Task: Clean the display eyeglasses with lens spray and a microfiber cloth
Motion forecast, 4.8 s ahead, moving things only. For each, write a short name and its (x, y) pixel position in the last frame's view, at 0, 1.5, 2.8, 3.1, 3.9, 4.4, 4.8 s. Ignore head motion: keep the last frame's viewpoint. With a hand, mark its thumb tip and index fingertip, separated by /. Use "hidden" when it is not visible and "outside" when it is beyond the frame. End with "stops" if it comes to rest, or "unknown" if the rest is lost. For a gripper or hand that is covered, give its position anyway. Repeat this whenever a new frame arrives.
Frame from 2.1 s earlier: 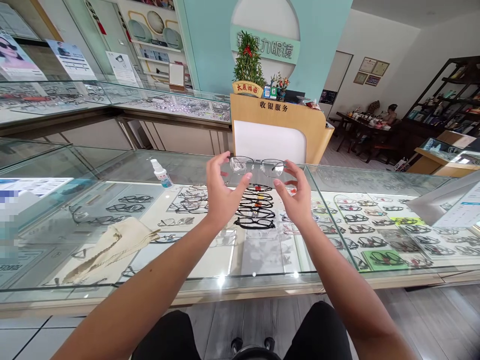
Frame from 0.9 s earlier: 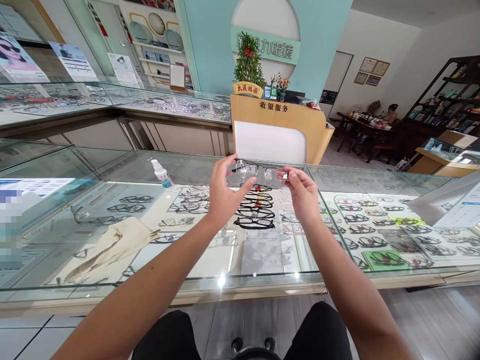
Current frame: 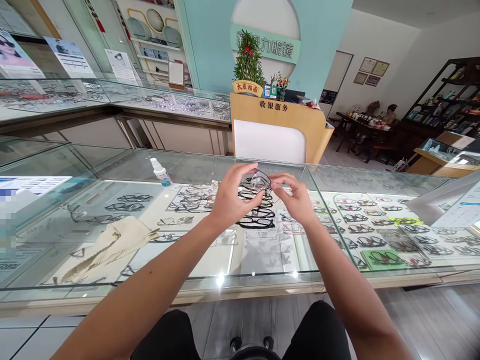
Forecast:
thin dark-framed eyeglasses: (256, 183) (265, 176) (206, 213) (182, 219) stops
black half-rim eyeglasses: hidden hidden hidden (201, 198) (260, 175) (272, 183) (266, 184)
left hand: (261, 190)/(258, 166) (260, 180)/(258, 187) (204, 215)/(200, 206) (203, 206)/(202, 201) (260, 179)/(252, 183) (271, 189)/(267, 192) (269, 188)/(265, 189)
right hand: (270, 184)/(269, 189) (270, 188)/(263, 188) (281, 184)/(297, 196) (281, 184)/(297, 196) (279, 183)/(295, 196) (263, 191)/(274, 199) (266, 190)/(271, 193)

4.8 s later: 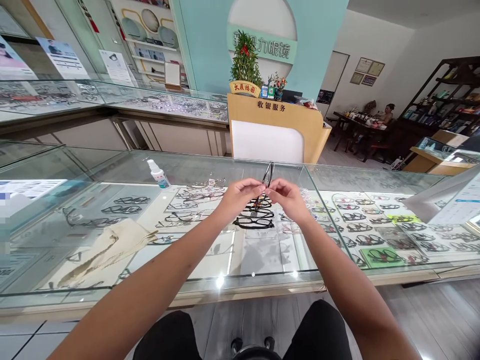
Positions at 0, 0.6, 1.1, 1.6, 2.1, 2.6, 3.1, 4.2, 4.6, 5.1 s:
black half-rim eyeglasses: (265, 184) (262, 175) (265, 180) (269, 183) (245, 172) (262, 185) (269, 181) (274, 181) (272, 185) (269, 193)
small lens spray bottle: (157, 174) (157, 174) (157, 174) (157, 174) (157, 174) (157, 174) (157, 174) (156, 155) (227, 177) (236, 184)
left hand: (268, 189)/(264, 189) (263, 183)/(261, 182) (266, 188)/(263, 187) (270, 192)/(266, 191) (250, 170)/(245, 171) (267, 190)/(262, 190) (260, 179)/(264, 178) (181, 147)/(175, 152) (212, 150)/(227, 184) (234, 159)/(240, 192)
right hand: (265, 191)/(270, 193) (281, 178)/(284, 183) (281, 178)/(290, 174) (279, 185)/(277, 182) (282, 183)/(279, 183) (260, 197)/(258, 186) (265, 192)/(262, 183) (269, 190)/(267, 187) (269, 188)/(265, 196) (265, 191)/(259, 202)

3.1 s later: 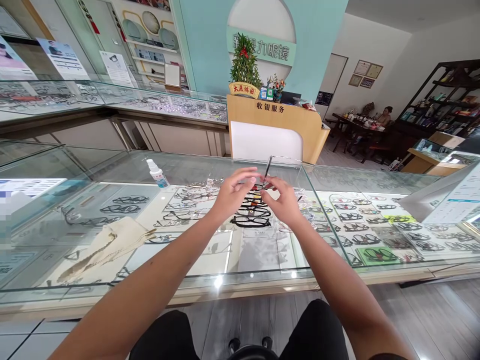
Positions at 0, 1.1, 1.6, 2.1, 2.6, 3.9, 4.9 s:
black half-rim eyeglasses: (265, 180) (270, 181) (267, 184) (264, 191) (262, 192) (273, 181) (274, 184)
small lens spray bottle: (157, 174) (153, 155) (222, 176) (231, 183) (239, 187) (160, 173) (164, 177)
left hand: (256, 178)/(260, 177) (179, 147)/(173, 152) (209, 149)/(224, 183) (230, 159)/(236, 191) (245, 172)/(245, 195) (177, 164)/(171, 163) (136, 228)/(127, 227)
right hand: (261, 191)/(258, 183) (265, 189)/(263, 186) (264, 187)/(261, 195) (260, 189)/(255, 200) (259, 190)/(253, 202) (272, 181)/(263, 188) (271, 181)/(262, 190)

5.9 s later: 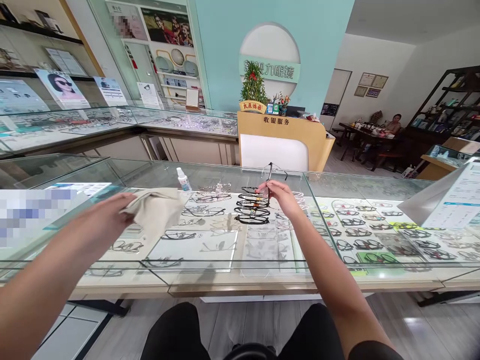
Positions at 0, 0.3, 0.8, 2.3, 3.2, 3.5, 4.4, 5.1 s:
black half-rim eyeglasses: (269, 184) (270, 184) (273, 179) (259, 187) (254, 191) (251, 193) (252, 192) (271, 180)
cream microfiber cloth: (156, 211) (223, 195) (250, 175) (243, 181) (245, 183) stops
left hand: (151, 193)/(151, 196) (207, 179)/(213, 180) (240, 168)/(244, 167) (245, 176)/(245, 179) (255, 188)/(252, 194) (250, 181)/(252, 192) (253, 185)/(250, 192) (243, 175)/(250, 185)
right hand: (267, 183)/(261, 192) (268, 182)/(261, 190) (271, 179)/(265, 186) (259, 189)/(253, 198) (253, 196)/(248, 208) (249, 197)/(245, 209) (250, 196)/(248, 207) (268, 180)/(261, 187)

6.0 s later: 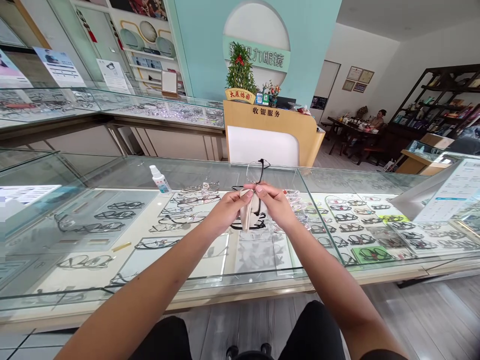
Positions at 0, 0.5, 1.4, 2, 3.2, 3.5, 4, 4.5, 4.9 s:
cream microfiber cloth: (248, 208) (246, 212) (251, 204) (250, 206) (253, 204) (243, 190) (244, 185) (252, 200) (258, 198)
left hand: (255, 193)/(248, 207) (257, 198)/(241, 210) (263, 213)/(256, 206) (255, 191)/(253, 201) (245, 183)/(251, 192) (233, 172)/(241, 177) (241, 180)/(249, 184) (254, 192)/(261, 196) (263, 200)/(266, 199)
right hand: (255, 187)/(243, 191) (253, 190)/(241, 198) (257, 185)/(245, 191) (259, 183)/(248, 188) (258, 184)/(252, 189) (263, 182)/(260, 189) (251, 198)/(251, 200) (259, 187)/(258, 192) (256, 187)/(253, 191)

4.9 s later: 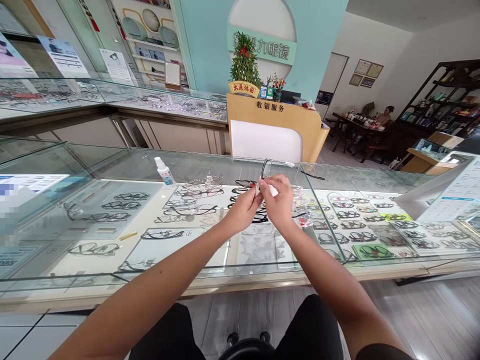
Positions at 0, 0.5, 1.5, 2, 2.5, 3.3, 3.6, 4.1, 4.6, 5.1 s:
black half-rim eyeglasses: (263, 183) (256, 184) (262, 184) (281, 174) (279, 178) (272, 186) (267, 188) (266, 171) (265, 135) (276, 90)
cream microfiber cloth: (263, 191) (254, 200) (256, 203) (225, 189) (104, 225) (96, 229) stops
left hand: (266, 194)/(269, 193) (259, 190)/(248, 199) (264, 194)/(250, 204) (221, 165)/(217, 178) (121, 201)/(109, 214) (262, 185)/(260, 151) (258, 191)/(257, 164) (254, 181)/(240, 161) (252, 150)/(227, 122) (257, 112)/(233, 69)
right hand: (260, 181)/(256, 185) (254, 188)/(249, 183) (260, 183)/(257, 188) (280, 171)/(278, 175) (276, 176)/(273, 182) (276, 173)/(273, 193) (271, 174)/(269, 197) (262, 191)/(256, 207) (300, 169)/(314, 183) (299, 116)/(322, 82)

